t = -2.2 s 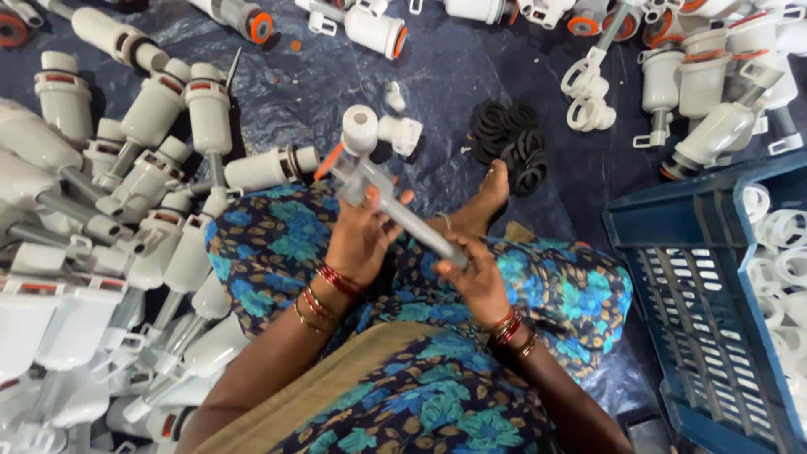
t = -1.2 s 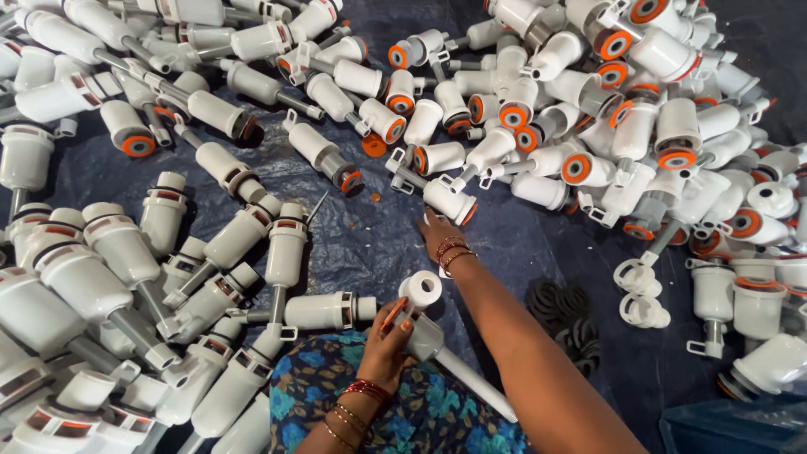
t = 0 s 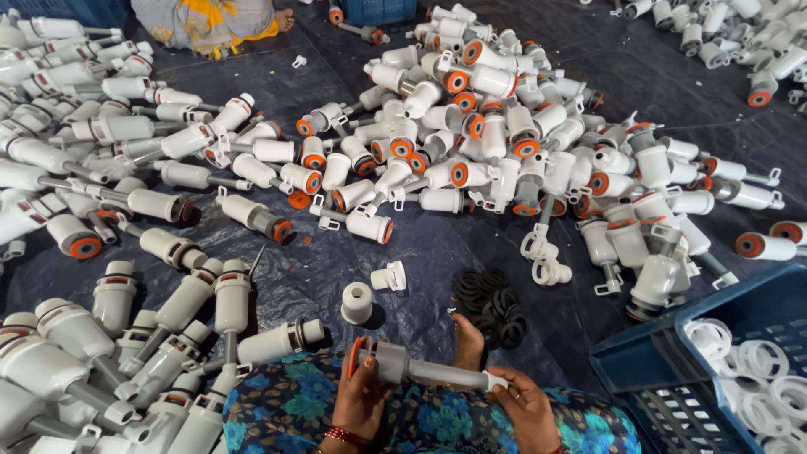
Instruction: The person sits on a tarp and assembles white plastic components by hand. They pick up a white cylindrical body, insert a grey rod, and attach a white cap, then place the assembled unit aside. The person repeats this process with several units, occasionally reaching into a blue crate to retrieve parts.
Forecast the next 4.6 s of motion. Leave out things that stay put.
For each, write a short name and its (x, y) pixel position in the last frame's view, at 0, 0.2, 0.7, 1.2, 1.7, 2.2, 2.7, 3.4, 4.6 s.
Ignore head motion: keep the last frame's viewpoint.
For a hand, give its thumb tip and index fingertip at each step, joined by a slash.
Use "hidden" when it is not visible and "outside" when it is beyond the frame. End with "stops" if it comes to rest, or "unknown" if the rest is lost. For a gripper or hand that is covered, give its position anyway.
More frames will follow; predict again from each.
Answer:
grey rod with orange seal: (416, 368) (416, 369) (421, 371) (426, 373) (423, 367) (437, 379) (445, 399) (438, 418) (434, 423)
small white cap with loop: (496, 381) (497, 389) (505, 408) (510, 392) (505, 399) (518, 405) (541, 405) (544, 427) (526, 432)
left hand: (367, 354)/(366, 335) (369, 355)/(365, 336) (378, 356)/(376, 333) (378, 355)/(378, 336) (377, 352)/(375, 332) (390, 365)/(395, 333) (400, 358)/(400, 362) (388, 368)/(385, 379) (381, 376)/(380, 391)
right hand: (496, 385)/(493, 369) (497, 390)/(495, 375) (514, 385)/(496, 388) (517, 390)/(510, 377) (508, 394)/(514, 366) (523, 390)/(504, 398) (540, 395)/(526, 388) outside/(524, 413) (515, 449)/(526, 413)

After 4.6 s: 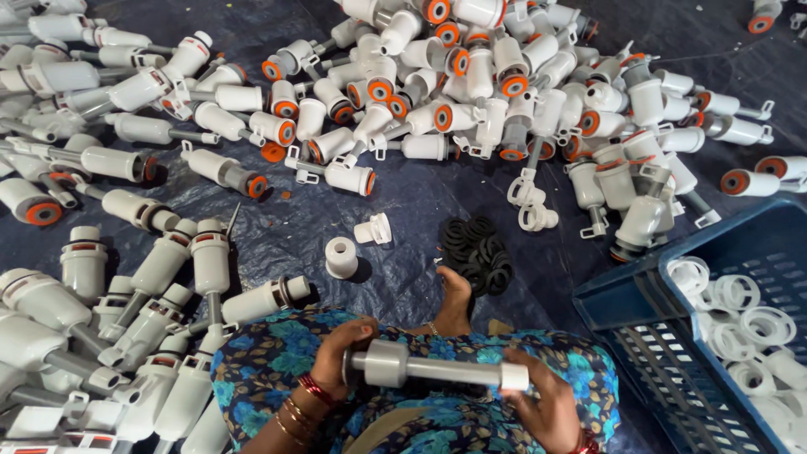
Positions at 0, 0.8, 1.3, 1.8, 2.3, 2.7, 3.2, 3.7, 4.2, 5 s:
grey rod with orange seal: (422, 368) (428, 382) (430, 369) (436, 387) (478, 306) (488, 313) (470, 333) hidden hidden hidden
small white cap with loop: (513, 376) (511, 392) (504, 369) (518, 387) (536, 362) (559, 328) (525, 317) hidden hidden hidden
left hand: (367, 329)/(367, 342) (378, 353)/(368, 365) (383, 366)/(368, 372) (379, 355)/(378, 368) (343, 313)/(338, 301) (347, 321)/(346, 313) (301, 319)/(306, 314) (285, 323)/(293, 319) (309, 343)/(303, 329) (356, 417)/outside
right hand: (503, 386)/(513, 352) (511, 364)/(494, 356) (504, 357)/(493, 349) (518, 374)/(515, 358) (529, 344)/(508, 334) (548, 321)/(530, 317) (510, 315)/(499, 325) (372, 222)/(388, 177) (502, 330)/(513, 316) (505, 347)/(510, 331)

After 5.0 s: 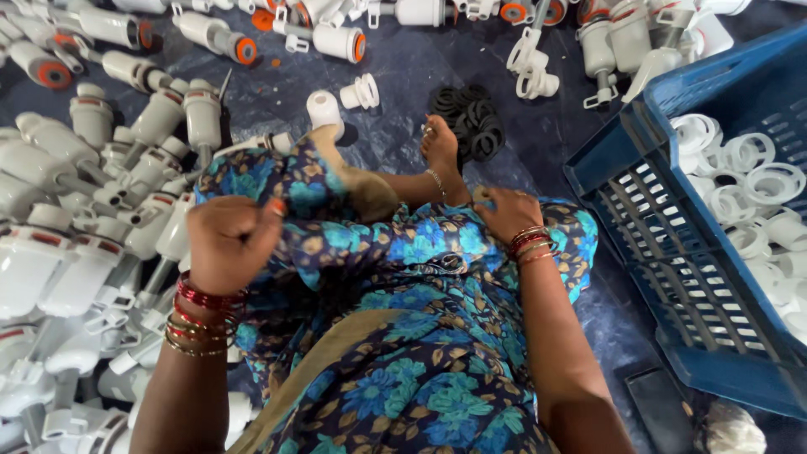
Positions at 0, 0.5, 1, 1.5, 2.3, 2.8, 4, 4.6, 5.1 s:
white hollow cylindrical body: (324, 113) (331, 100) (348, 102) (454, 153) hidden hidden hidden hidden hidden
left hand: (283, 203)/(255, 235) (344, 121)/(336, 82) (337, 75)/(330, 59) (450, 105)/(460, 92) (441, 176)/(432, 169) (443, 178)/(436, 176) (429, 180)/(425, 177) (433, 191)/(407, 199) (423, 221)/(418, 217)
right hand: (475, 208)/(485, 195) (462, 228)/(464, 217) (476, 205)/(480, 193) (492, 194)/(530, 157) outside (590, 220)/(603, 208) (457, 127)/(467, 114) (445, 149)/(447, 133) (418, 197)/(424, 184)

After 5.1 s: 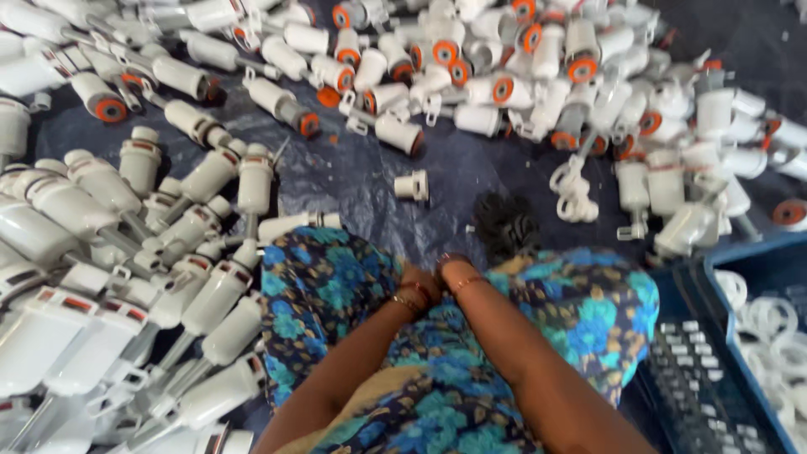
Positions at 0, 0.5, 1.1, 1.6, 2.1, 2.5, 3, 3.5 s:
assembled white valve with threaded base: hidden hidden hidden hidden (322, 193) (337, 175) (337, 175) (277, 174)
assembled white valve with threaded base: hidden hidden hidden hidden (237, 192) (248, 150) stops
left hand: (440, 290)/(434, 285) (439, 240)/(428, 230) (312, 144)/(284, 118) (277, 130)/(262, 107) (189, 157)/(155, 151) (134, 207)/(100, 211) (321, 160)/(309, 136) (278, 162)/(281, 149)
right hand: (435, 266)/(442, 254) (433, 240)/(433, 231) (486, 177)/(481, 176) (465, 188)/(460, 192) (462, 194)/(459, 197) (465, 198)/(463, 202) (455, 200)/(454, 200) (466, 212)/(465, 212)

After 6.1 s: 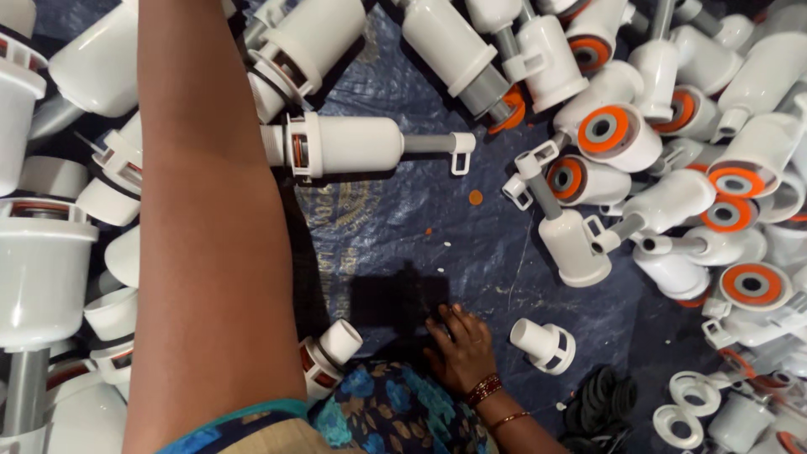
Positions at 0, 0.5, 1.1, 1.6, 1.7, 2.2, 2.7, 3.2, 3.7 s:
white valve with grey and orange end: (456, 53) (506, 148) (524, 288) (524, 288) (524, 288) (524, 288) (471, 339) (486, 341) (469, 335)
assembled white valve with threaded base: (343, 144) (343, 144) (343, 144) (304, 117) (297, 117) (303, 122) (260, 124) hidden hidden
assembled white valve with threaded base: hidden (345, 58) (345, 58) (330, 57) (326, 63) (340, 57) (316, 65) hidden hidden
white valve with orange seal: (574, 247) (589, 305) (576, 390) stops
right hand: (428, 349)/(430, 322) (434, 348)/(439, 319) (437, 333)/(442, 306) (440, 345)/(446, 316) (441, 344)/(447, 315) (439, 342)/(451, 318) (450, 320)/(486, 305) (464, 327)/(500, 314) (462, 323)/(499, 310)

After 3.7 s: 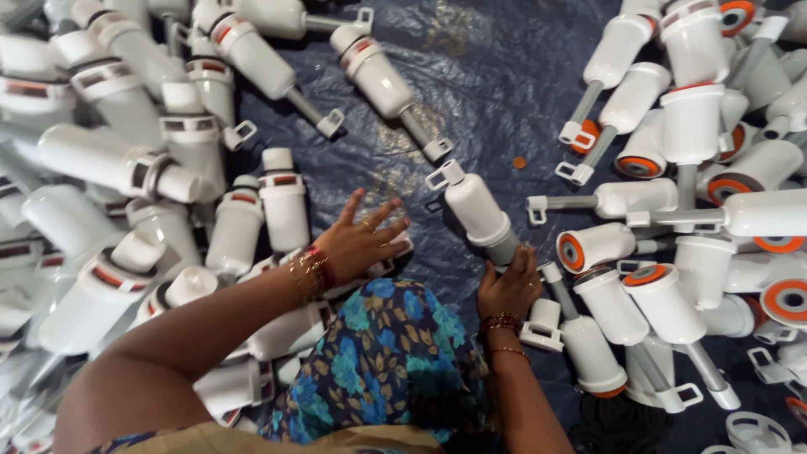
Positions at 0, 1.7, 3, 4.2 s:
white valve with grey and orange end: (479, 214) (480, 203) (476, 199) (462, 206)
left hand: (377, 264)/(407, 246) (325, 75)/(315, 77) (281, 137)/(277, 100) (236, 241)/(252, 217)

